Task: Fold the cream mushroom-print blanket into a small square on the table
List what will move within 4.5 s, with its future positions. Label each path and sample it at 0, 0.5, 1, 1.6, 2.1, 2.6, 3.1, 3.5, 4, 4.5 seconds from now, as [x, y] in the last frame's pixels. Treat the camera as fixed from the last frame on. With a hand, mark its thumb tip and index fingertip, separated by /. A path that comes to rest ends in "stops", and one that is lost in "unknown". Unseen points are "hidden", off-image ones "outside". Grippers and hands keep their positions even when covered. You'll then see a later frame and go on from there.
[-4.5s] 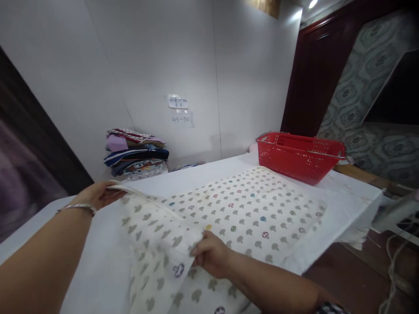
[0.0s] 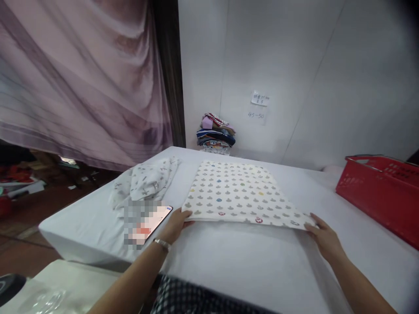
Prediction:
cream mushroom-print blanket: [236, 194] [236, 209] [235, 211] [230, 206] [227, 205] [229, 207] [230, 205] [231, 205] stops
left hand: [192, 214]/[193, 210] [175, 223]/[174, 212] [174, 225]/[174, 216] [249, 255]/[252, 242] [279, 263]/[279, 243] [258, 218]/[260, 219] [265, 208]/[262, 213] [273, 216]/[269, 220] [306, 252]/[307, 250] [299, 245]/[309, 240]
right hand: [305, 226]/[310, 216] [313, 263]/[314, 249] [315, 257]/[315, 247] [306, 244]/[301, 234] [286, 233]/[280, 223] [308, 252]/[310, 244] [308, 254]/[310, 244] [311, 254]/[313, 244] [314, 250]/[317, 234] [315, 251]/[317, 233]

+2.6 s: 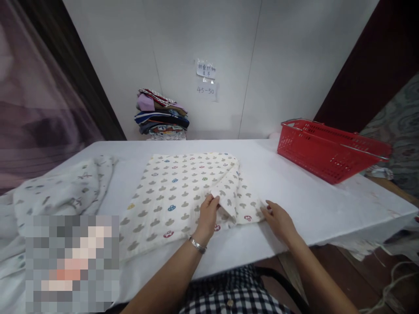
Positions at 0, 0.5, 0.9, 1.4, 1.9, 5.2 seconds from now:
cream mushroom-print blanket: [190, 196] [191, 195] [189, 195] [188, 194] [188, 193] [201, 131]
left hand: [219, 197]/[222, 197] [223, 187]/[221, 193] [231, 192]/[229, 196] [261, 210]/[262, 208] [255, 206]/[262, 199] [40, 44]/[47, 31]
right hand: [263, 207]/[263, 200] [262, 210]/[264, 200] [264, 209]/[265, 200] [265, 206]/[266, 192] [266, 206]/[267, 192] [287, 82]/[287, 79]

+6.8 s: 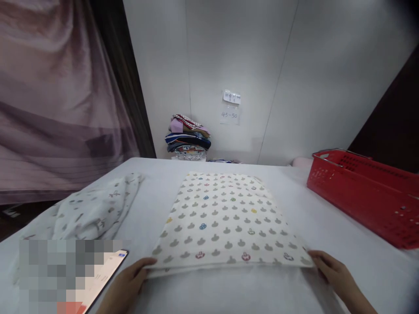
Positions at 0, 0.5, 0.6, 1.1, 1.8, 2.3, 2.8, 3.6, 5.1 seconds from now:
left hand: [146, 265]/[153, 260] [139, 286]/[151, 277] [138, 288]/[149, 279] [184, 247]/[183, 230] [212, 214]/[208, 206] [222, 201]/[217, 194] stops
right hand: [313, 255]/[308, 256] [312, 271]/[307, 270] unknown

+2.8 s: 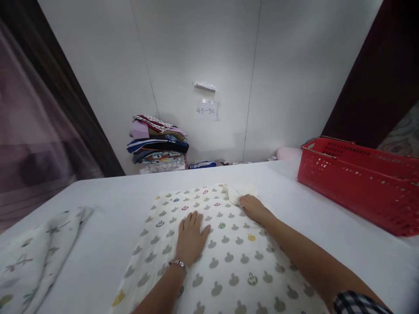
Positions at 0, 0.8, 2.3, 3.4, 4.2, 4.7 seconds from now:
right hand: [245, 205]/[240, 204] [252, 190]/[252, 190] [230, 222]/[224, 222] [253, 185]/[255, 187] [253, 187]/[253, 188] [259, 184]/[256, 183]

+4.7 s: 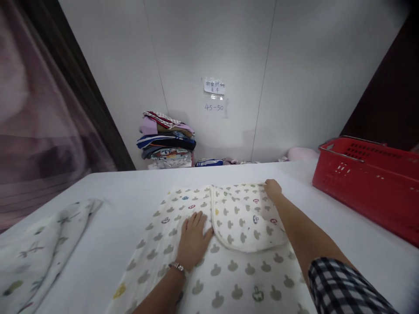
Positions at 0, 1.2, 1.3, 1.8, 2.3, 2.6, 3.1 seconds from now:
cream mushroom-print blanket: [219, 251] [220, 259] [219, 262] [221, 256] [220, 248] [222, 248] [224, 252]
right hand: [268, 186]/[265, 185] [244, 216]/[239, 212] [236, 247]/[233, 238] [248, 197]/[248, 200] [264, 186]/[264, 186] [264, 186]/[265, 185] [268, 197]/[275, 191]

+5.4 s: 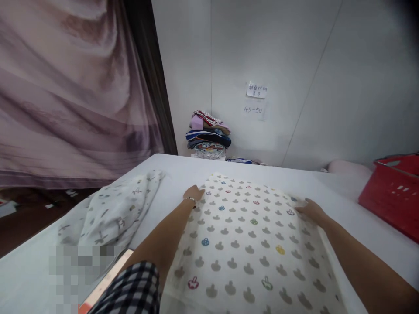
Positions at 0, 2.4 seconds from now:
cream mushroom-print blanket: [247, 242] [257, 242]
left hand: [203, 190]/[199, 192] [199, 212]/[195, 213]

